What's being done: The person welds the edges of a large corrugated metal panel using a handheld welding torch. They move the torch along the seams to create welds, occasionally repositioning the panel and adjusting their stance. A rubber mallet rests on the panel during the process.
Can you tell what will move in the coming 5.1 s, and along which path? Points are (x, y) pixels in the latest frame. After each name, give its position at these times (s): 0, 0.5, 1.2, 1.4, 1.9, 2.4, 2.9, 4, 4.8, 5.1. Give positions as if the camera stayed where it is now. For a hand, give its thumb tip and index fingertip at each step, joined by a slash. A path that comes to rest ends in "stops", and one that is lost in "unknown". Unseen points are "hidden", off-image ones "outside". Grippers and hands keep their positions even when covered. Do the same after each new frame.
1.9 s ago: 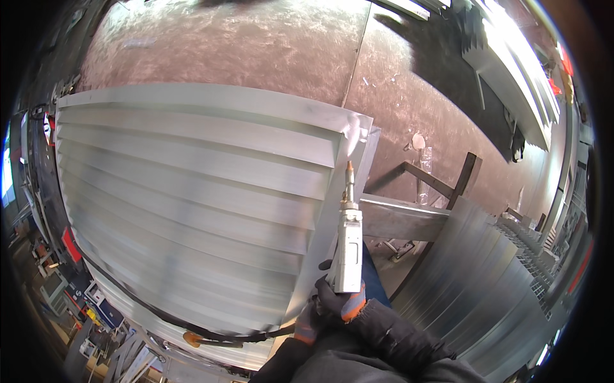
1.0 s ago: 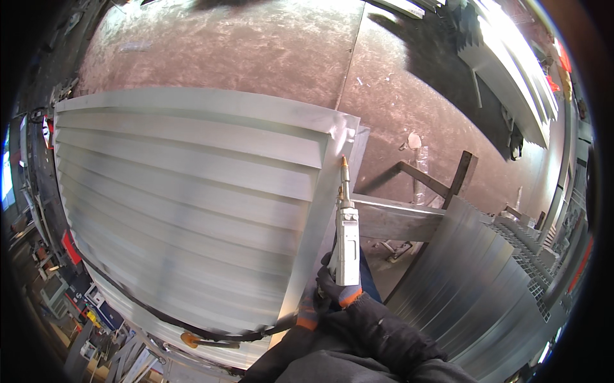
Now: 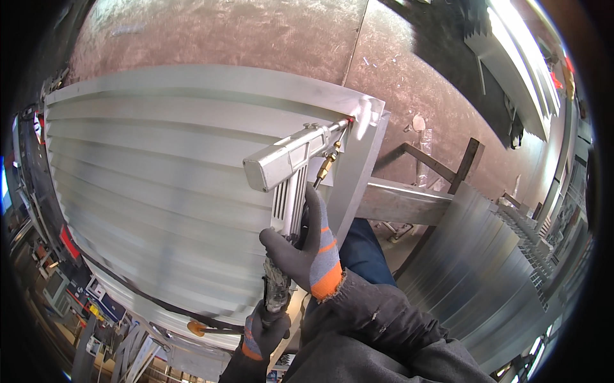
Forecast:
silver handheld welding torch: (293, 165) (300, 162) (302, 162) (302, 163) (300, 168) (309, 211) (385, 207) (373, 225) (383, 218) (423, 206)
black wrapped torch cable: (158, 304) (158, 304) (158, 304) (158, 304) (158, 304) (158, 304) (158, 304) (158, 304) (158, 304) (187, 339)
left hand: (288, 319)/(282, 311) (284, 322)/(277, 313) (285, 324)/(278, 316) (285, 323)/(278, 316) (284, 325)/(278, 318) (317, 317)/(299, 307) (362, 280)/(348, 264) (351, 295)/(346, 287) (361, 296)/(353, 282) (335, 314)/(319, 296)
right hand: (271, 234)/(300, 182) (273, 235)/(305, 184) (275, 234)/(307, 185) (275, 235)/(307, 185) (278, 240)/(306, 186) (293, 280)/(305, 226) (356, 239)/(361, 219) (347, 261)/(355, 239) (354, 260)/(357, 241) (389, 245)/(379, 230)

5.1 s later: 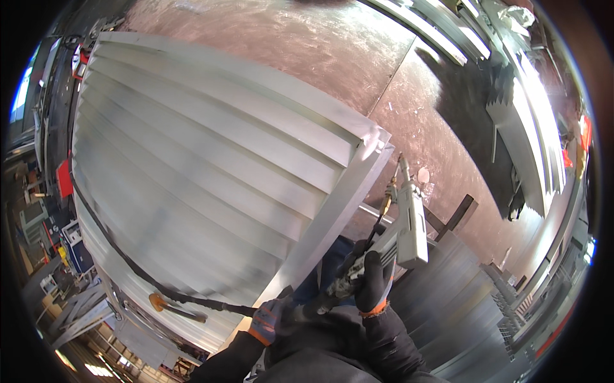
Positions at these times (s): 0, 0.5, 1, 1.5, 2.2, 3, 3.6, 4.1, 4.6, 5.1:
silver handheld welding torch: (405, 228) (335, 244) (426, 248) (294, 257) (322, 240) (309, 259) (352, 245) (338, 250) (328, 270) (337, 269)
black wrapped torch cable: (153, 282) (116, 312) (173, 294) (176, 296) (161, 309) (128, 341) (127, 327) (156, 279) (166, 267) (176, 266)
left hand: (297, 322)/(288, 300) (275, 343)/(257, 322) (169, 277)/(177, 281) (171, 288)/(165, 293) (290, 297)/(290, 281) (280, 320)/(262, 298) (304, 316)/(295, 296) (302, 307)/(297, 299) (295, 305)/(294, 297) (300, 317)/(298, 303)
right hand: (366, 255)/(361, 242) (323, 256)/(318, 254) (414, 239)/(398, 217) (275, 271)/(276, 268) (290, 270)/(291, 261) (284, 320)/(255, 291) (312, 267)/(325, 251) (306, 271)/(311, 263) (300, 279)/(304, 269) (308, 281)/(312, 272)

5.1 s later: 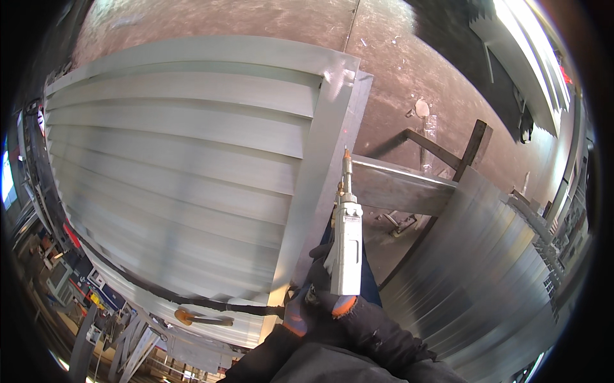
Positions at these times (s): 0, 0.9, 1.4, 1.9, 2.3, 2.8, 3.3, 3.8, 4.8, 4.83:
silver handheld welding torch: (346, 241) (343, 240) (337, 238) (337, 239) (333, 243) (260, 204) (262, 200) (260, 198) (252, 184) (252, 184)
black wrapped torch cable: (161, 292) (164, 292) (164, 293) (163, 294) (154, 296) (127, 277) stops
left hand: (321, 302)/(315, 286) (317, 296)/(313, 282) (317, 295)/(315, 280) (314, 285)/(311, 272) (294, 309)/(304, 297) (264, 311)/(252, 293) (258, 313)/(250, 296) (252, 309)/(245, 293) (237, 304)/(237, 288) (237, 304)/(237, 288)
right hand: (312, 268)/(314, 256) (312, 261)/(318, 249) (312, 259)/(315, 249) (320, 249)/(314, 245) (295, 298)/(302, 266) (223, 268)/(256, 216) (219, 263)/(257, 211) (218, 257)/(254, 209) (209, 240)/(244, 204) (209, 241)/(244, 204)

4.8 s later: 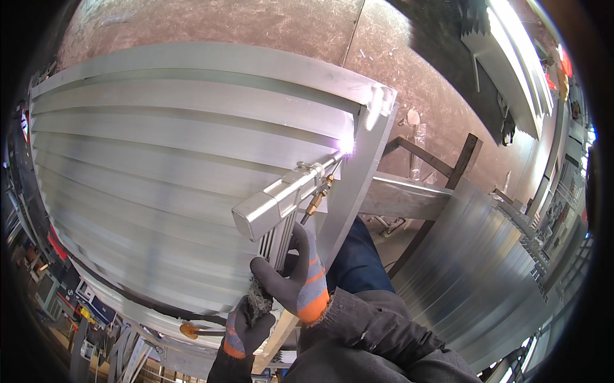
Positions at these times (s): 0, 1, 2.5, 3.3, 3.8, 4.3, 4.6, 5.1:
silver handheld welding torch: (281, 201) (279, 212) (257, 232) (256, 241) (277, 232) stops
left hand: (268, 318)/(264, 302) (267, 323)/(261, 306) (264, 336)/(257, 325) (265, 338)/(259, 328) (274, 331)/(270, 320) stops
right hand: (255, 264)/(283, 223) (254, 274)/(279, 233) (242, 309)/(268, 251) (243, 309)/(265, 256) (258, 293)/(282, 250) (258, 289)/(280, 249) (256, 288)/(278, 248) (256, 293)/(277, 252)

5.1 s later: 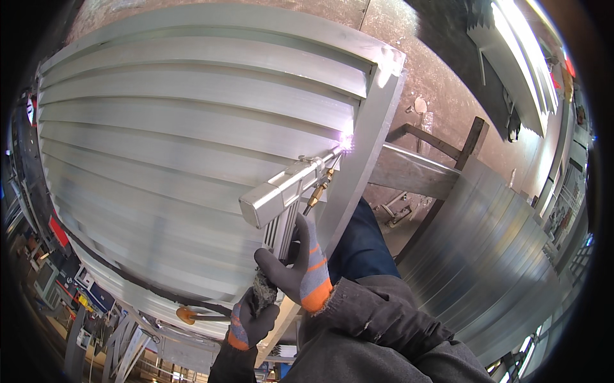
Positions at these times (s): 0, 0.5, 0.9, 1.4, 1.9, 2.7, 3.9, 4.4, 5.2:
silver handheld welding torch: (285, 194) (283, 202) (281, 208) (280, 214) (272, 199) (308, 121) (306, 125) (304, 123) (307, 117)
left hand: (274, 307)/(270, 296) (272, 311)/(269, 302) (271, 313)/(267, 305) (269, 317)/(265, 310) (278, 315)/(272, 306) (294, 268)/(287, 260) (291, 272)/(284, 263) (290, 269)/(283, 262) (297, 267)/(290, 260)
right hand: (260, 256)/(285, 213) (258, 262)/(282, 220) (256, 266)/(280, 228) (255, 274)/(280, 233) (253, 280)/(281, 220) (282, 178)/(316, 130) (279, 177)/(313, 136) (278, 176)/(314, 132) (284, 173)/(314, 130)

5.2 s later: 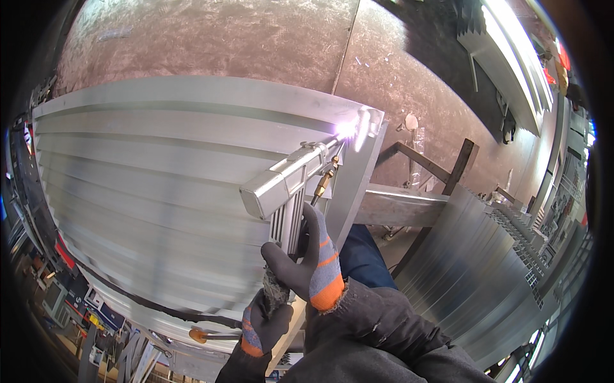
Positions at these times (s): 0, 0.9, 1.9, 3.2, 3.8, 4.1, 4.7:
silver handheld welding torch: (288, 184) (284, 195) (281, 209) (287, 188) (288, 190) (286, 196) (285, 190)
left hand: (288, 308)/(282, 301) (286, 315)/(281, 304) (281, 322)/(277, 315) (287, 310)/(281, 302) stops
right hand: (268, 250)/(293, 206) (265, 261)/(289, 217) (261, 276)/(287, 230) (267, 252)/(294, 207) (270, 254)/(293, 210) (268, 258)/(293, 214) (270, 251)/(295, 207)

